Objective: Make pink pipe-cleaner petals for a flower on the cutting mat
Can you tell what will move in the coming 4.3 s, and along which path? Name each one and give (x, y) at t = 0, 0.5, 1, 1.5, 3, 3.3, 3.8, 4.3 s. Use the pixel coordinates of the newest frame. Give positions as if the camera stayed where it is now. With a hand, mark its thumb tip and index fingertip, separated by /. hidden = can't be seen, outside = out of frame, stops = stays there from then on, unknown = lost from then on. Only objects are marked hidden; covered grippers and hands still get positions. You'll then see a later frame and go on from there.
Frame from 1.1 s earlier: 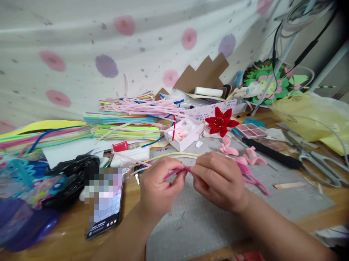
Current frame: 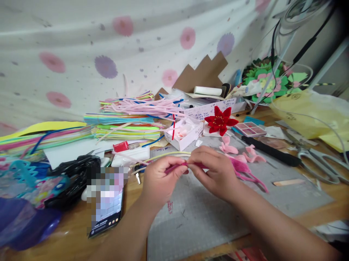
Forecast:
pink pipe-cleaner petal: (188, 165) (194, 152) (198, 153) (196, 153) (196, 158) (176, 153) (170, 161) (170, 160)
left hand: (186, 167)/(185, 164) (191, 165)/(192, 162) (187, 166)/(185, 167) (190, 163)/(193, 168) (190, 170)/(191, 170) (183, 163)/(183, 163) stops
right hand: (192, 165)/(187, 167) (193, 151)/(194, 155) (192, 156)/(192, 155) (193, 152)/(192, 158) (192, 159)/(194, 164) (180, 167)/(181, 162) (184, 169)/(186, 171) (187, 168)/(191, 170)

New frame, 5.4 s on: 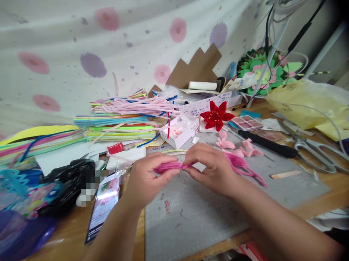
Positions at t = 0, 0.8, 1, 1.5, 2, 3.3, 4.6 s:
pink pipe-cleaner petal: (169, 167) (177, 172) (183, 176) (175, 166) (179, 170) (169, 158) (181, 171)
left hand: (177, 172)/(178, 162) (173, 170)/(178, 176) (177, 173)/(184, 180) (173, 165)/(176, 166) (176, 168)/(180, 172) (173, 157)/(171, 163) (184, 161)/(184, 166)
right hand: (187, 166)/(185, 168) (185, 169)/(184, 173) (188, 172)/(188, 177) (176, 169)/(181, 168) (186, 165)/(189, 171) (197, 164)/(201, 170) (181, 158)/(184, 160)

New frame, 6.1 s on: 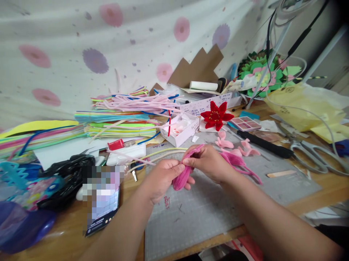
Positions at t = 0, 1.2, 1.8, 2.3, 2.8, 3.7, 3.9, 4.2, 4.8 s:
pink pipe-cleaner petal: (182, 176) (184, 180) (180, 179) (184, 164) (179, 162) (191, 190) (193, 182) (190, 185) (183, 191)
left hand: (187, 164)/(189, 174) (189, 164)/(191, 170) (189, 165)/(190, 175) (184, 163)/(185, 174) (180, 161)/(181, 172) (195, 190)/(190, 203) (194, 185)/(194, 195) (183, 178)/(183, 186) (192, 185)/(192, 198)
right hand: (182, 161)/(184, 163) (181, 162)/(184, 162) (182, 162)/(186, 165) (188, 160)/(187, 149) (189, 157)/(186, 158) (191, 175)/(193, 176) (189, 169)/(192, 171) (183, 175)/(186, 178) (196, 189)/(200, 190)

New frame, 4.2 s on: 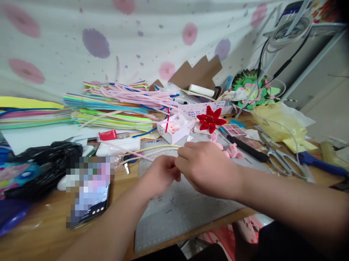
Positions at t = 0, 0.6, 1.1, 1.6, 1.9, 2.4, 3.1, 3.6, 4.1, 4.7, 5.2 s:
pink pipe-cleaner petal: (187, 177) (181, 182) (183, 185) (185, 189) (194, 192) (191, 178) (186, 158) (183, 188) (188, 182) (177, 174) (179, 175)
left hand: (180, 172)/(180, 179) (191, 175)/(190, 188) (190, 173)/(188, 182) (195, 183)/(193, 196) (198, 191)/(194, 202) (185, 170)/(185, 181) (187, 160)/(188, 172) (194, 178)/(198, 195) (191, 168)/(196, 188) (190, 158)/(190, 165) (189, 159)/(191, 168)
right hand: (182, 168)/(184, 171) (193, 181)/(196, 182) (189, 172)/(192, 178) (192, 181)/(195, 182) (200, 180)/(202, 187) (188, 168)/(189, 172) (189, 164)/(188, 161) (196, 181)/(193, 172) (192, 167)/(192, 168) (186, 157)/(190, 158) (202, 141)/(206, 143)

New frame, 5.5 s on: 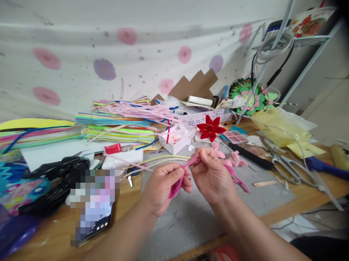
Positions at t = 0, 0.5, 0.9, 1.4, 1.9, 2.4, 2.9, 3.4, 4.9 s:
pink pipe-cleaner petal: (176, 186) (178, 176) (175, 162) (176, 156) (200, 172) (197, 170) (196, 169) (200, 174) (199, 190)
left hand: (185, 168)/(189, 175) (184, 178)/(186, 170) (182, 166)/(175, 160) (185, 167)/(185, 169) (199, 183)/(195, 191) (194, 178)/(196, 188) (193, 177)/(195, 187) (197, 183)/(201, 192) (203, 193)/(212, 200)
right hand: (200, 152)/(202, 157) (194, 170)/(191, 175) (201, 182)/(197, 188) (192, 183)/(190, 187) (196, 161)/(198, 167) (192, 162)/(198, 177) (199, 157)/(204, 174) (196, 160)/(201, 178) (191, 169)/(200, 185)

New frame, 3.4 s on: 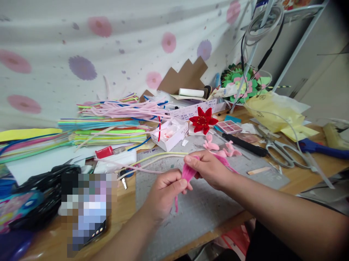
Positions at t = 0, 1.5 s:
pink pipe-cleaner petal: (189, 171) (187, 189)
left hand: (187, 181)/(191, 190) (191, 192)/(200, 198)
right hand: (183, 158)/(191, 176) (178, 168)/(191, 182)

